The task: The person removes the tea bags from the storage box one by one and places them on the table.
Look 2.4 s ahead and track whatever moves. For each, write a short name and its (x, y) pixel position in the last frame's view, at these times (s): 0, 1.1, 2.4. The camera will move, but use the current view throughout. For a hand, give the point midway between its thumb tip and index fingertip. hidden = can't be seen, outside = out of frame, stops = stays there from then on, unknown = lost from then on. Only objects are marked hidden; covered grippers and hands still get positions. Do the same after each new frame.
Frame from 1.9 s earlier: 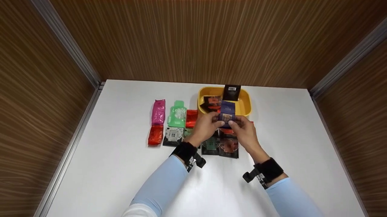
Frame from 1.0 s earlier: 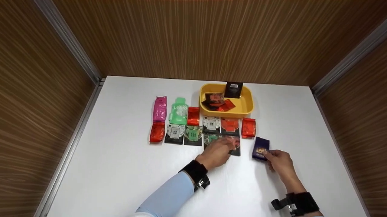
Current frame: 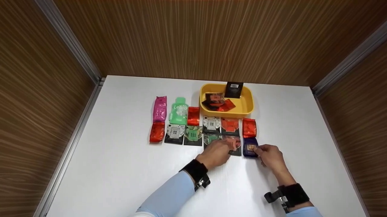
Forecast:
left hand: (233, 152) (227, 130) (225, 101)
right hand: (258, 148) (254, 129) (238, 84)

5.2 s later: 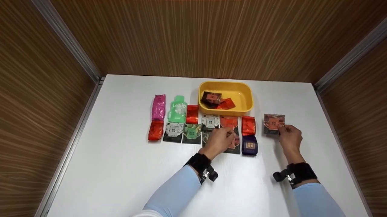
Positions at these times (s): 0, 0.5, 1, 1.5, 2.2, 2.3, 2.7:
black tea sachet with red label: (274, 124) (265, 127) (264, 126) (264, 126) (264, 127) (263, 127) hidden
left hand: (238, 134) (236, 135) (235, 136) (235, 137) (232, 133) (229, 128) (220, 113)
right hand: (282, 125) (275, 127) (274, 127) (275, 127) (279, 123) (276, 120) (256, 105)

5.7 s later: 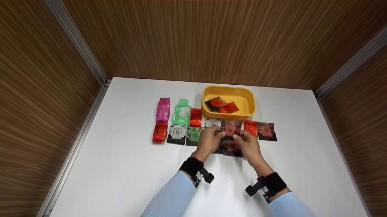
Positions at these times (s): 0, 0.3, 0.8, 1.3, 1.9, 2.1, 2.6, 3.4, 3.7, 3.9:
black tea sachet with red label: hidden (234, 138) (273, 143) (272, 151) (269, 150) (268, 150) (268, 150) (267, 150) (263, 153) hidden

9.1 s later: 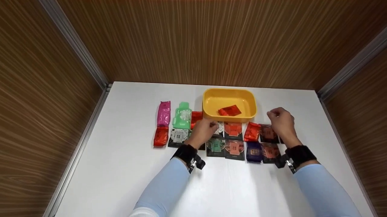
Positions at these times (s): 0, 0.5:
left hand: (221, 125) (224, 112)
right hand: (273, 111) (240, 104)

